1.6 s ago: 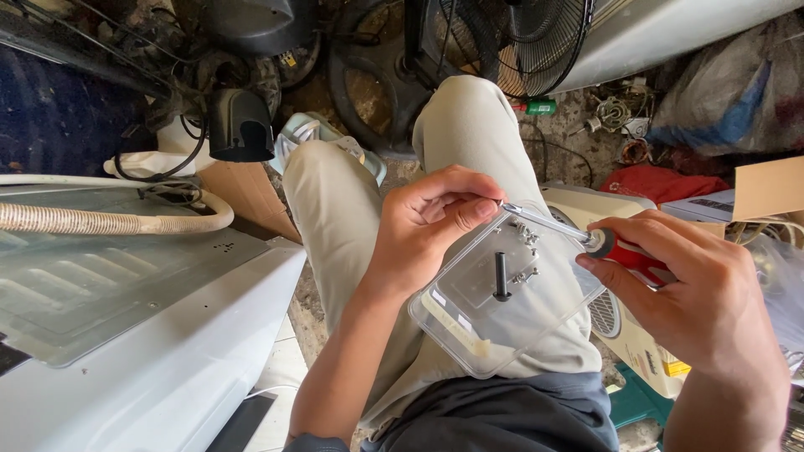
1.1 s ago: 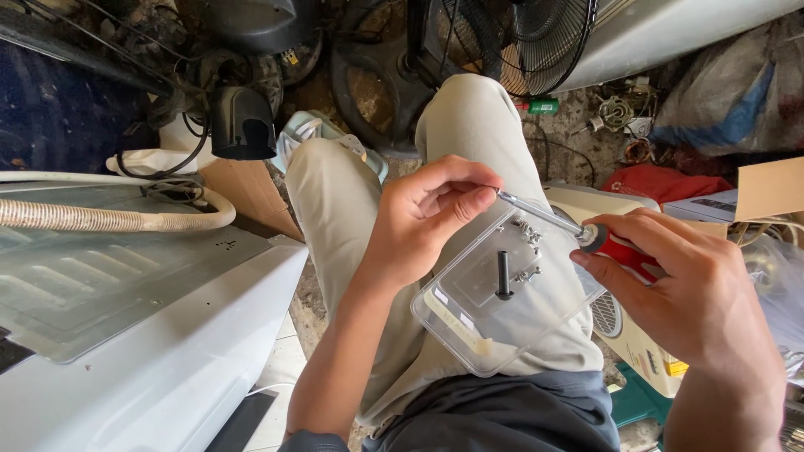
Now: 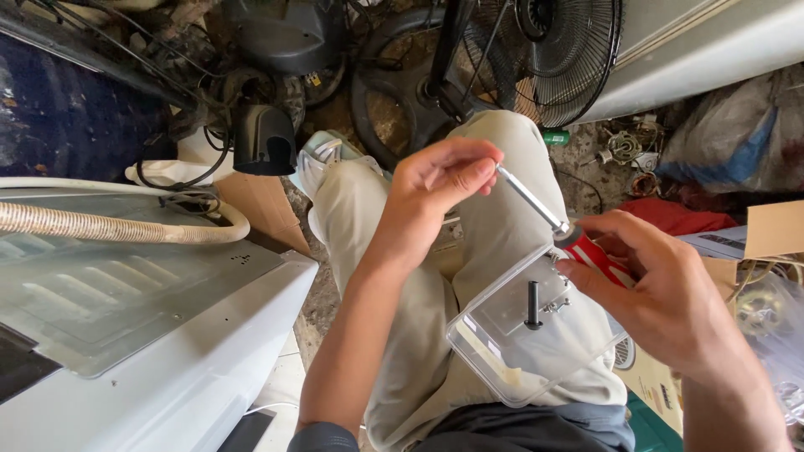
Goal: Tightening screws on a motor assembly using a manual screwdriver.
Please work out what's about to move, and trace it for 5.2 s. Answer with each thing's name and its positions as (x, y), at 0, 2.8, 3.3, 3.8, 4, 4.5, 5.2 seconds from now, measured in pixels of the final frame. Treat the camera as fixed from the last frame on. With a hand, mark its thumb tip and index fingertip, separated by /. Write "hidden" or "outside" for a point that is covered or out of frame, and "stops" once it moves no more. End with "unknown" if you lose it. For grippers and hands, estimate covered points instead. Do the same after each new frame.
red and white flag-pattern screwdriver: (580, 247) (431, 9) (430, 15) outside outside (429, 2) outside
right hand: (564, 269)/(571, 236) outside/(421, 19) (421, 10)/(426, 16) outside outside outside/(419, 9) outside

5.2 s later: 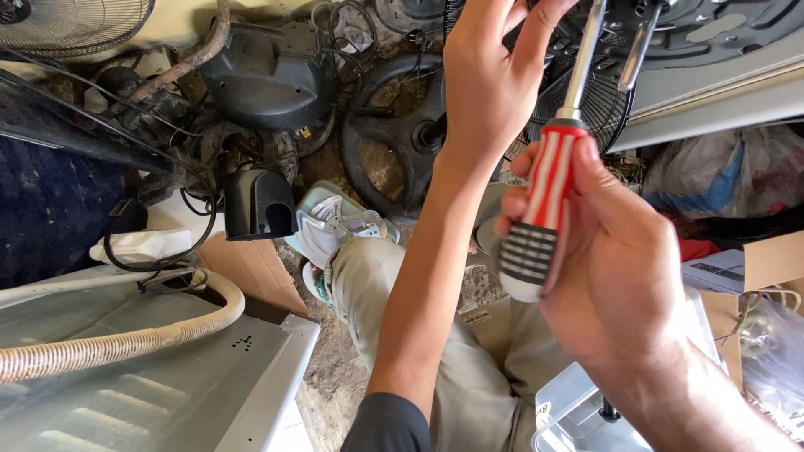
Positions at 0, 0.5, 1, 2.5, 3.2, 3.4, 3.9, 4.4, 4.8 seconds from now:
red and white flag-pattern screwdriver: (559, 152) (554, 153) (578, 148) (568, 151) (581, 146) (562, 151) (570, 150) stops
right hand: (586, 145)/(534, 147) (564, 145)/(526, 158) (578, 156)/(571, 167) (594, 144)/(540, 161) (579, 146)/(563, 162) (572, 140)/(534, 156) (591, 144)/(538, 157) (603, 145)/(538, 163) (586, 146)/(548, 156)

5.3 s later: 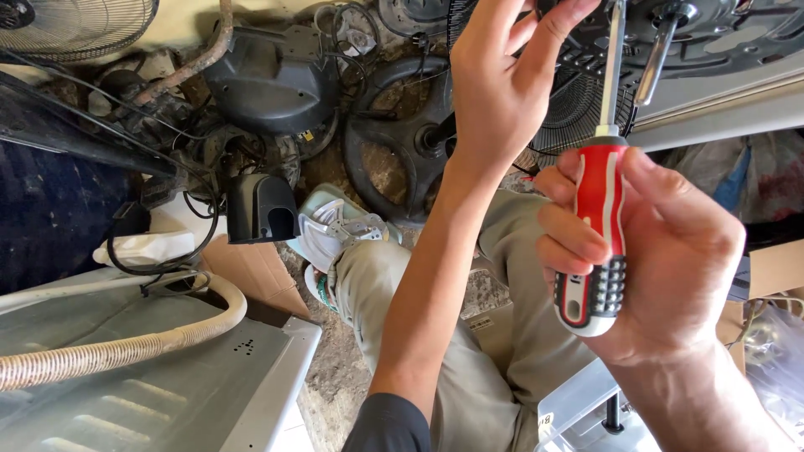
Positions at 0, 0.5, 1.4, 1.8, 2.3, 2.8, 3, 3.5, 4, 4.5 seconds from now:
red and white flag-pattern screwdriver: (602, 163) (602, 162) (586, 161) (606, 165) (577, 163) (565, 160) (593, 161) (558, 159) (589, 161) (587, 160)
right hand: (625, 167)/(574, 173) (632, 150)/(569, 175) (565, 164)/(559, 180) (617, 175)/(571, 186) (597, 171)/(547, 172) (565, 169)/(539, 178) (616, 167)/(557, 194) (557, 178)/(529, 176) (602, 188)/(565, 181) (613, 167)/(556, 183)

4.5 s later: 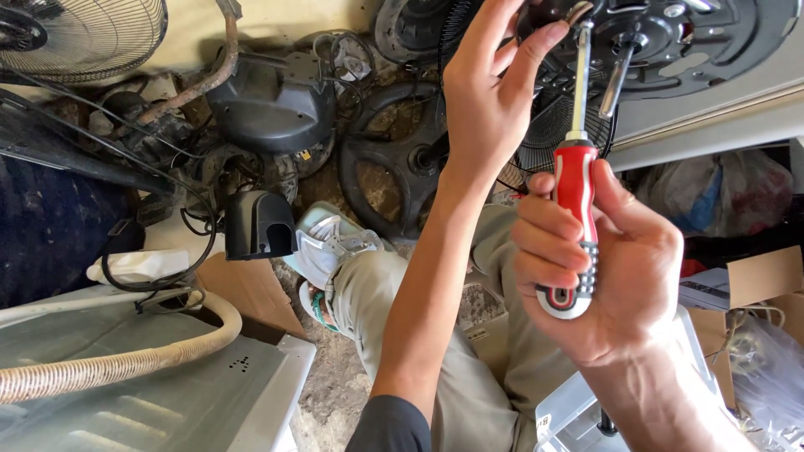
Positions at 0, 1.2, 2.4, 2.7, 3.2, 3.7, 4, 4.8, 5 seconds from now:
red and white flag-pattern screwdriver: (574, 164) (571, 166) (567, 163) (567, 164) (556, 167) (576, 164) stops
right hand: (597, 170)/(547, 185) (592, 183)/(546, 180) (563, 197)/(542, 191) (586, 180)/(533, 183) (571, 192)/(536, 189) (570, 190)/(551, 201) (586, 175)/(545, 191) (592, 172)/(545, 207) (563, 203)/(550, 208)

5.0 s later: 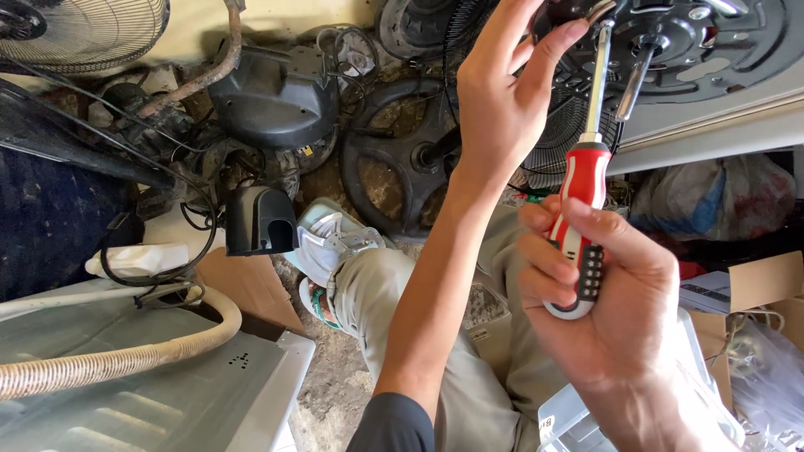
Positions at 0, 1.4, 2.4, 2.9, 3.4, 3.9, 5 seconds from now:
red and white flag-pattern screwdriver: (588, 166) (590, 170) (603, 165) (585, 165) (571, 170) (594, 165) (584, 158)
left hand: (571, 30)/outside (576, 34)/outside (572, 31)/outside (573, 29)/outside (574, 31)/outside (572, 30)/outside (541, 46)/outside
right hand: (577, 208)/(563, 213) (570, 209)/(564, 202) (615, 214)/(583, 200) (609, 189)/(557, 189) (578, 199)/(552, 192) (613, 198)/(566, 203) (586, 188)/(546, 189)

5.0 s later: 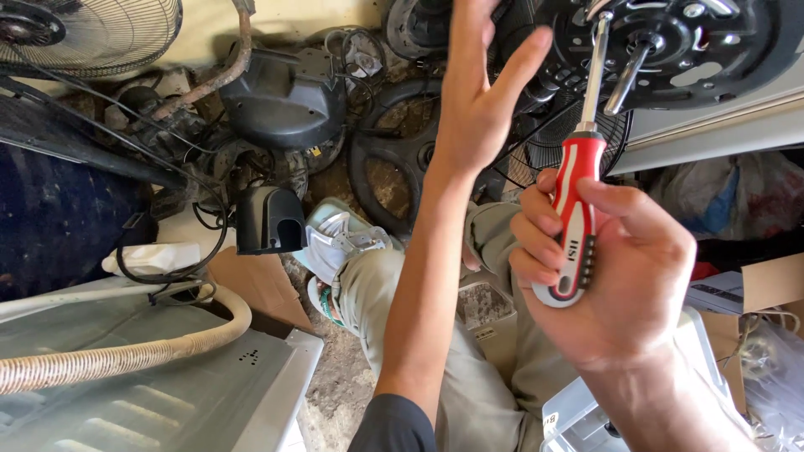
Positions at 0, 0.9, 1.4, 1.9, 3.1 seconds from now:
red and white flag-pattern screwdriver: (582, 157) (587, 175) (605, 181) (623, 180) (634, 174)
clear plastic container of screws: (593, 421) (593, 421) outside outside outside
left hand: (541, 47)/outside (467, 136)/(474, 151) (587, 437)/(596, 393) (575, 440)/(596, 407) outside/(638, 419)
right hand: (584, 186)/(545, 187) (577, 184)/(540, 181) (589, 188)/(557, 190) (616, 187)/(581, 186) (622, 188)/(590, 188)

